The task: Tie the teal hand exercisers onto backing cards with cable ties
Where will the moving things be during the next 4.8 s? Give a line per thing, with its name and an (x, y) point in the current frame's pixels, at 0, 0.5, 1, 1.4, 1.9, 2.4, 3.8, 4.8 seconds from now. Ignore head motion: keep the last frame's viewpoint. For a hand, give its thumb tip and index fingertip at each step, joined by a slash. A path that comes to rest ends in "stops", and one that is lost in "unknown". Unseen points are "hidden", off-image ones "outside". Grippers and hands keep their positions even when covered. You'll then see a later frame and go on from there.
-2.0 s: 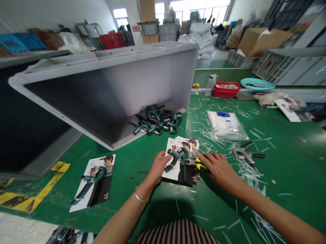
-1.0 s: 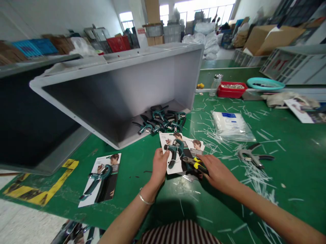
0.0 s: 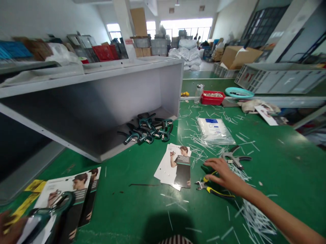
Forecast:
teal hand exerciser tied on card: (105, 186) (52, 208) stops
printed backing card: (177, 166) (178, 169) (176, 165) (177, 164) (175, 164) (175, 167) (164, 168) (162, 172)
white cable tie: hidden (199, 149) (181, 155) (177, 166) (174, 174) (190, 161) (168, 161) (164, 166)
right hand: (207, 175)/(204, 164) (203, 150)/(202, 152) (182, 156)/(183, 159) (181, 167)/(181, 166) (183, 167)/(182, 170) (193, 161)/(194, 161) (169, 164)/(167, 164) (166, 167)/(164, 167)

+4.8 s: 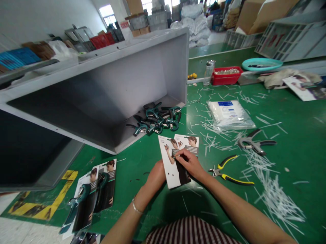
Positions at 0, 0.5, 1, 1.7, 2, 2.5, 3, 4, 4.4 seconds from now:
printed backing card: (174, 161) (174, 160) (169, 160) (174, 166) (178, 161) (193, 173) (192, 174) (197, 176) (196, 177)
white cable tie: hidden hidden hidden hidden (219, 135) (196, 146) (186, 154) (183, 154) (183, 154)
right hand: (177, 157)/(176, 157) (177, 157)/(175, 157) (174, 163)/(169, 162) (213, 142)/(212, 141) (221, 136)/(222, 138) (193, 148)/(195, 149) (184, 155)/(184, 155) (186, 155)/(187, 155) (185, 155)/(187, 156)

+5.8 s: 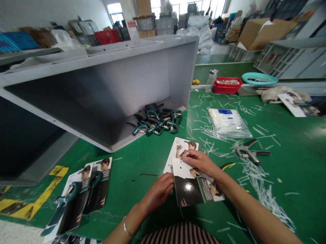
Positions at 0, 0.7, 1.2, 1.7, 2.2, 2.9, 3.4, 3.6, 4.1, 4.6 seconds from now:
printed backing card: (196, 182) (196, 184) (206, 180) (200, 182) (193, 183) (185, 164) (185, 160) (184, 162) (179, 164) (179, 164)
teal hand exerciser: hidden hidden hidden hidden (175, 126) (175, 126) (175, 126) (175, 126) (175, 126) (180, 156)
white cable tie: (181, 159) (182, 161) (183, 159) (185, 158) (178, 160) (178, 174) (183, 173) (182, 175) (185, 177) (185, 177)
left hand: (175, 183)/(181, 183) (176, 173)/(177, 165) (176, 174)/(174, 168) (179, 172)/(178, 167) (178, 171)/(176, 167) (169, 165)/(166, 162) (174, 172)/(169, 172) (174, 174)/(168, 172) (155, 164)/(157, 162) (171, 152)/(176, 151)
right hand: (185, 159)/(184, 161) (183, 164)/(180, 163) (180, 164)/(180, 162) (183, 160)/(180, 160) (180, 162)/(179, 162) (195, 152)/(191, 151) (207, 137)/(203, 137) (192, 132)/(188, 132) (184, 126)/(183, 126) (189, 155)/(183, 160)

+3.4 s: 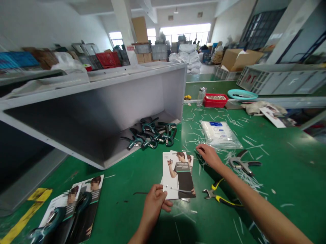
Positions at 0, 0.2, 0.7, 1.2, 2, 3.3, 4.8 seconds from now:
printed backing card: (178, 176) (177, 177) (166, 179) stops
teal hand exerciser: (168, 139) (168, 139) (168, 139) (174, 170) (176, 174) (177, 176) (174, 172)
white cable tie: (177, 190) (177, 192) (179, 194) (179, 194) (179, 194) (179, 194) (170, 187)
left hand: (168, 189)/(163, 189) (168, 191)/(162, 189) (148, 181)/(150, 178) (165, 167)/(170, 166) (176, 170)/(179, 170) (176, 170)/(176, 171) (168, 188)/(170, 184)
right hand: (199, 149)/(196, 149) (184, 145)/(181, 145) (177, 139)/(176, 139) (182, 169)/(177, 174) (178, 174)/(178, 176) (179, 173)/(177, 170) (174, 186)/(173, 186)

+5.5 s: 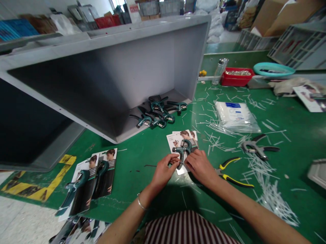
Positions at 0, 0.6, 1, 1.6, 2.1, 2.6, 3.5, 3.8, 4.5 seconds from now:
yellow-handled cutters: (226, 173) (226, 173) (226, 173) (226, 173) (226, 173) (226, 173) (214, 168) (209, 165) (195, 158)
white cable tie: (182, 162) (181, 161) (181, 162) (181, 162) (178, 162) (175, 164) (184, 167) (184, 168) (181, 169)
right hand: (186, 162)/(187, 165) (182, 162)/(184, 164) (185, 162)/(186, 165) (184, 162)/(185, 165) (180, 164)/(182, 164) (179, 163)/(178, 165) (225, 174)/(219, 163) (218, 171)/(216, 165) (205, 160)/(197, 151)

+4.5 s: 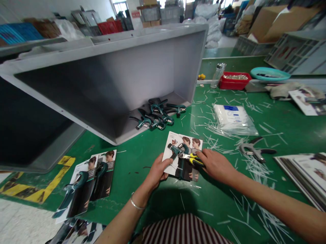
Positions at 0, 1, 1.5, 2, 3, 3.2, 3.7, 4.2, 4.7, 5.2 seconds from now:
yellow-handled cutters: (194, 159) (181, 176) (211, 175) (207, 182) stops
printed backing card: (178, 156) (164, 143) (116, 161) (66, 179) stops
printed backing card: (197, 147) (197, 147) (197, 147) (197, 147) (197, 147) (181, 152) (178, 155) (175, 162) (179, 157) (184, 157)
teal hand exerciser: (180, 152) (167, 140) (117, 158) (67, 176) stops
white cable tie: (179, 170) (178, 157) hidden hidden hidden hidden hidden hidden hidden hidden
white cable tie: hidden hidden hidden (223, 134) (181, 154) (179, 158) (204, 149) (191, 154) (180, 152) (179, 155)
left hand: (174, 159)/(173, 158) (170, 157)/(168, 152) unknown
right hand: (204, 161)/(196, 152) (183, 181)/(180, 172) (203, 187)/(203, 173) (223, 135)/(224, 135) (178, 158)/(179, 160) (178, 159)/(178, 161) (198, 149)/(197, 149) (189, 154)/(188, 153) (181, 156)/(179, 157) (180, 156)/(179, 157)

